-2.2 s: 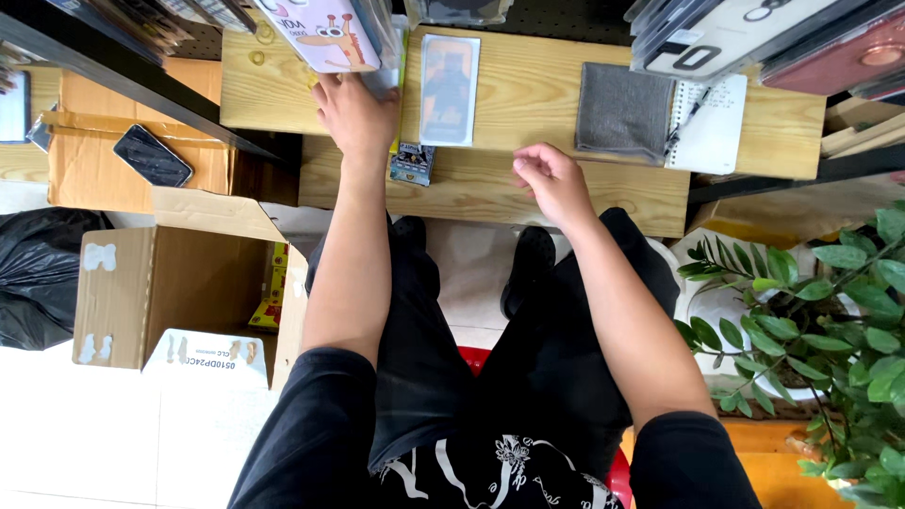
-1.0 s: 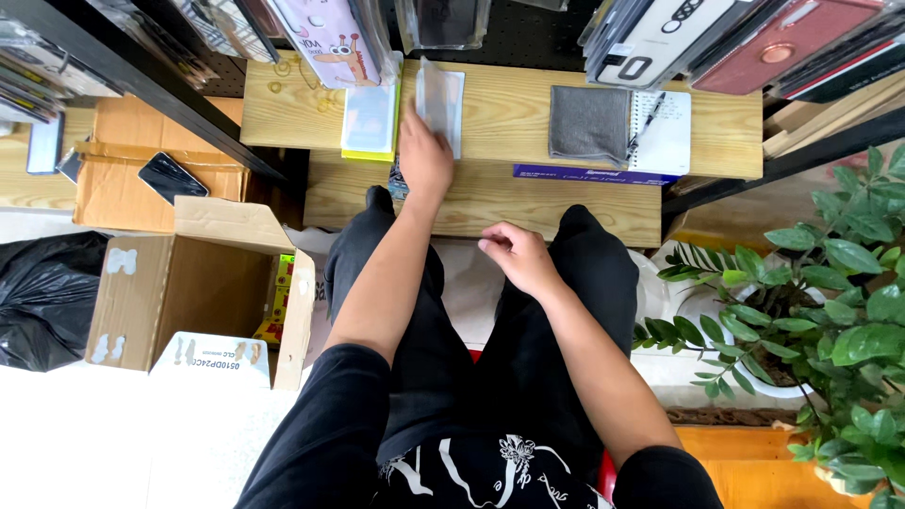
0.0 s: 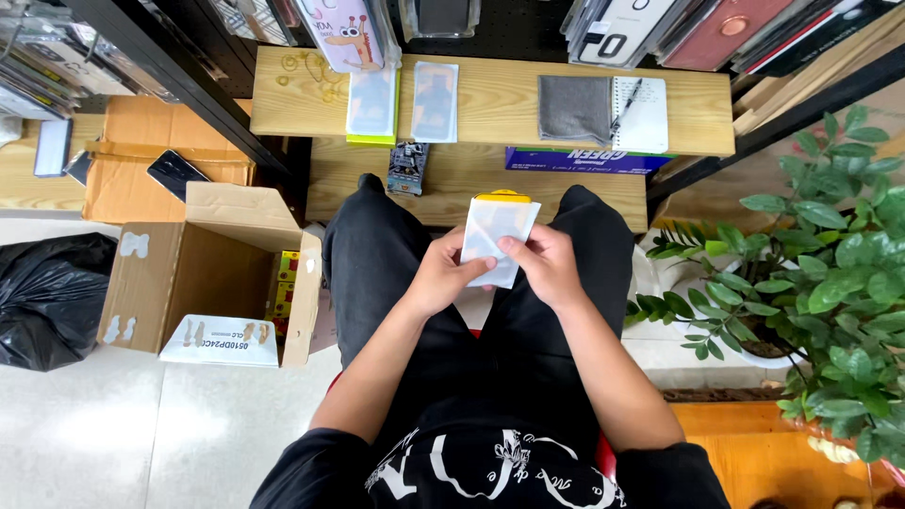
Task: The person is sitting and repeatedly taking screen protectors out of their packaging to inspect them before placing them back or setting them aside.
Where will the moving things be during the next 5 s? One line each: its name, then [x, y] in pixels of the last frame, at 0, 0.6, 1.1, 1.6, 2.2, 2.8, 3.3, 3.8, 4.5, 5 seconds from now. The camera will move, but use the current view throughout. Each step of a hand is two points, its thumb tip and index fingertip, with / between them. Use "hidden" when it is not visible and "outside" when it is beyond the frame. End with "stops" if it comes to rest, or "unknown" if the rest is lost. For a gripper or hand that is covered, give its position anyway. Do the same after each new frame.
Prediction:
white translucent sleeve: [498, 242] [516, 281] [519, 298] [519, 286] [517, 292] [506, 316] [450, 319] [445, 281] [431, 235] [403, 232]
yellow tiger-print screen protector: [501, 229] [521, 264] [524, 282] [525, 267] [539, 228] [570, 195] [486, 282] [479, 292] [467, 276] [440, 268]
left hand: [497, 258]/[494, 251] [508, 303]/[513, 294] [507, 321]/[510, 303] [506, 317]/[503, 300] [508, 314]/[507, 299] [482, 341]/[539, 299] [446, 259]/[521, 266] [441, 261]/[511, 263] [430, 254]/[485, 243] [398, 235]/[465, 232]
right hand: [499, 235]/[502, 241] [571, 252]/[513, 185] [589, 275]/[539, 165] [591, 211]/[546, 192] [581, 204]/[522, 161] [643, 124]/[567, 120] [540, 208]/[474, 202] [546, 245]/[490, 220] [478, 320]/[460, 240] [461, 402]/[432, 342]

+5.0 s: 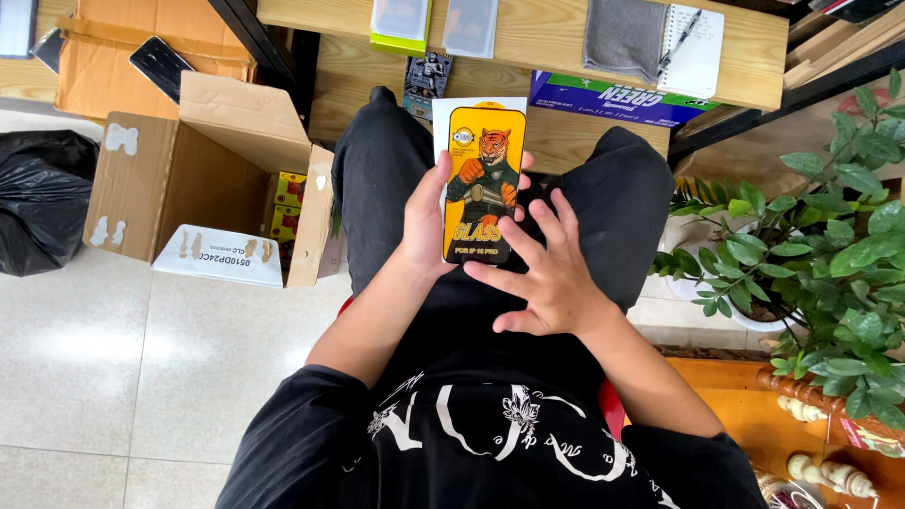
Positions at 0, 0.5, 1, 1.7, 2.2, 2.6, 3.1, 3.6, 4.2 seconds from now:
white translucent sleeve: [443, 141] [467, 146] [439, 115] [492, 125] [513, 156] [493, 148] [477, 132] [481, 134] [434, 101]
yellow tiger-print screen protector: [482, 185] [495, 203] [472, 192] [492, 206] [505, 232] [504, 228] [490, 222] [496, 225] [455, 187]
left hand: [441, 141]/[513, 147] [460, 166]/[521, 156] [418, 135]/[502, 140] [442, 151]/[526, 159] [474, 182]/[539, 187] [469, 180]/[532, 180] [459, 159]/[525, 173] [464, 169]/[523, 179] [414, 140]/[475, 140]
right hand: [492, 327]/[467, 263] [492, 255]/[480, 170] [464, 335]/[439, 273] [486, 320]/[454, 263] [525, 250]/[501, 155] [516, 244]/[494, 152] [554, 193]/[557, 179] [562, 211]/[539, 133] [516, 268]/[489, 198]

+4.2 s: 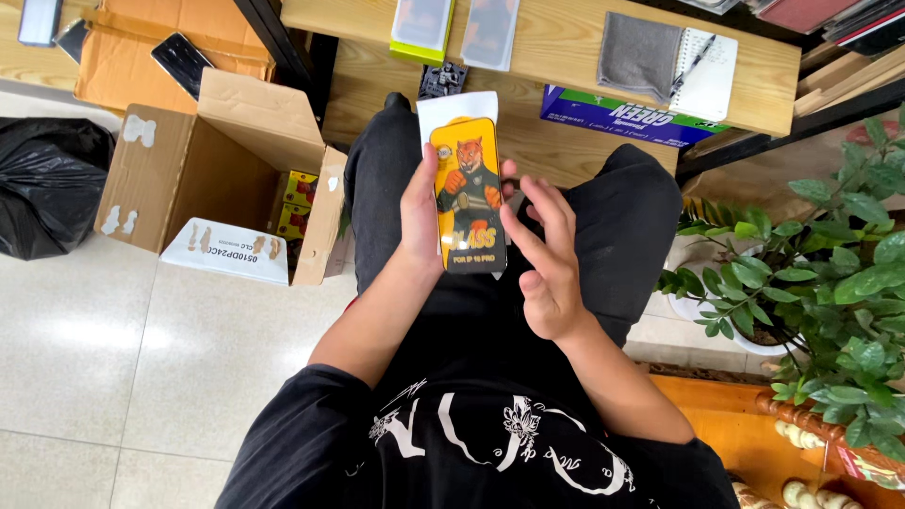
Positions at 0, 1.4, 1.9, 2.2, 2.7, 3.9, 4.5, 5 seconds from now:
white translucent sleeve: [452, 110] [425, 136] [419, 137] [427, 111] [489, 183] [526, 212] [469, 145] [467, 147]
yellow tiger-print screen protector: [468, 195] [457, 189] [457, 190] [478, 171] [501, 190] [548, 209] [603, 221] [607, 220]
left hand: [431, 147]/[490, 150] [406, 152]/[458, 146] [403, 152]/[452, 144] [418, 133]/[449, 121] [466, 155]/[490, 116] [550, 268]/[500, 136] [506, 201]/[463, 106] [495, 192]/[467, 125]
right hand: [526, 279]/[502, 207] [469, 296]/[460, 239] [486, 291]/[488, 231] [505, 294]/[501, 235] [525, 303]/[505, 241] [610, 224]/[566, 147] [681, 199]/[615, 117] [689, 195]/[615, 132]

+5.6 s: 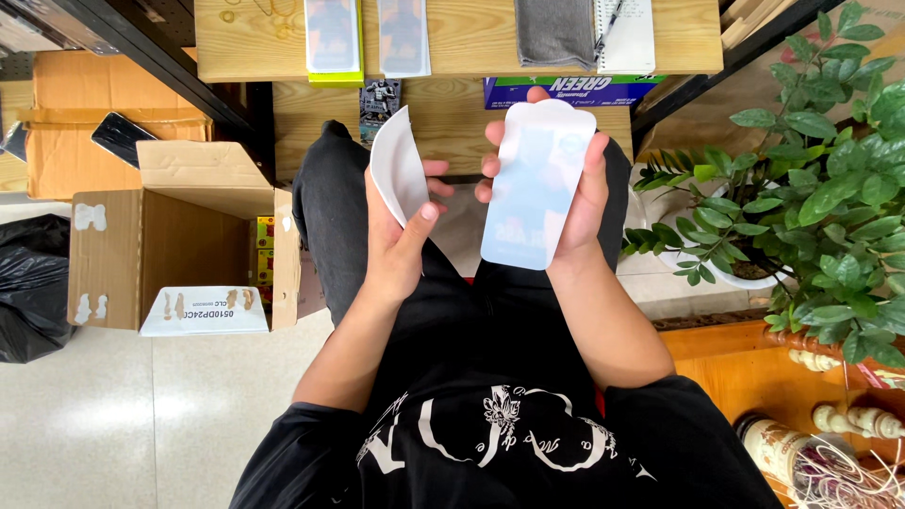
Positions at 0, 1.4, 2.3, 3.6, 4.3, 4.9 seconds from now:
white translucent sleeve: [399, 167] [405, 169] [405, 170] [443, 184] [404, 182] [385, 169]
yellow tiger-print screen protector: [537, 184] [541, 182] [537, 166] [467, 169] [451, 198] [434, 190]
left hand: [433, 205]/[410, 163] [438, 207]/[418, 168] [438, 206]/[420, 166] [451, 224]/[449, 155] [408, 193]/[463, 177] [385, 173]/[454, 161]
right hand: [602, 137]/[532, 99] [609, 140]/[541, 87] [607, 117]/[537, 73] [457, 187]/[491, 112] [474, 231]/[451, 154] [440, 338]/[403, 286]

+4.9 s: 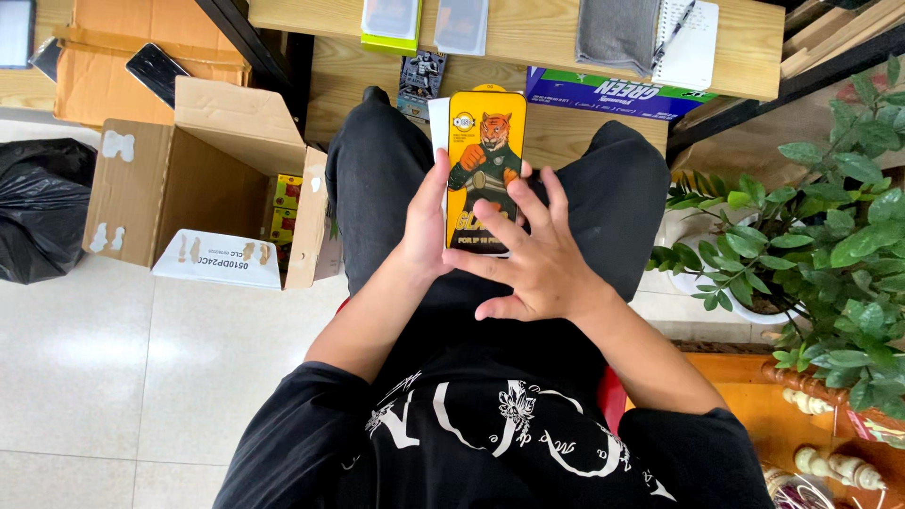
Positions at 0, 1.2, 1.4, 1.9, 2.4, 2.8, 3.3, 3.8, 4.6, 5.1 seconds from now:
white translucent sleeve: [440, 141] [463, 159] [447, 148] [419, 131] [473, 168] [503, 182] [500, 197] [511, 222] [506, 210] [491, 160]
yellow tiger-print screen protector: [485, 171] [502, 192] [493, 185] [470, 167] [511, 209] [526, 239] [558, 225] [662, 136] hidden hidden
left hand: [441, 145]/[509, 145] [459, 173]/[521, 171] [450, 167]/[508, 153] [423, 148]/[495, 139] [467, 177]/[539, 181] [491, 200]/[561, 223] [509, 198]/[529, 207] [508, 210]/[498, 216] [497, 177]/[507, 185] [446, 140]/[422, 130]
right hand: [470, 320]/[441, 262] [534, 213]/[540, 115] [487, 256]/[482, 163] [464, 312]/[440, 248] [551, 223]/[530, 143] [574, 238]/[527, 147] [626, 239]/[554, 139] [799, 94]/[701, 20] [585, 151]/[518, 142] [523, 172]/[539, 172]

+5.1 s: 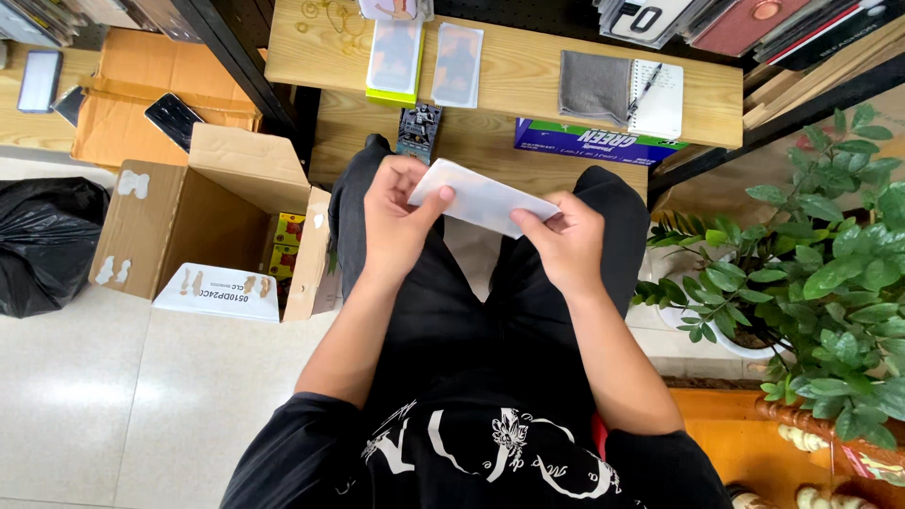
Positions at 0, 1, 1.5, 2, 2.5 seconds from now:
white translucent sleeve: [484, 199] [492, 234] [504, 231] [493, 211] [484, 173]
left hand: [443, 182]/[421, 173] [474, 226]/[447, 240] [484, 224]/[462, 212] [474, 208]/[456, 199] [485, 181]/[483, 171]
right hand: [513, 211]/[527, 211] [520, 224]/[547, 240] [528, 230]/[529, 207] [523, 221]/[520, 208] [529, 222]/[525, 216]

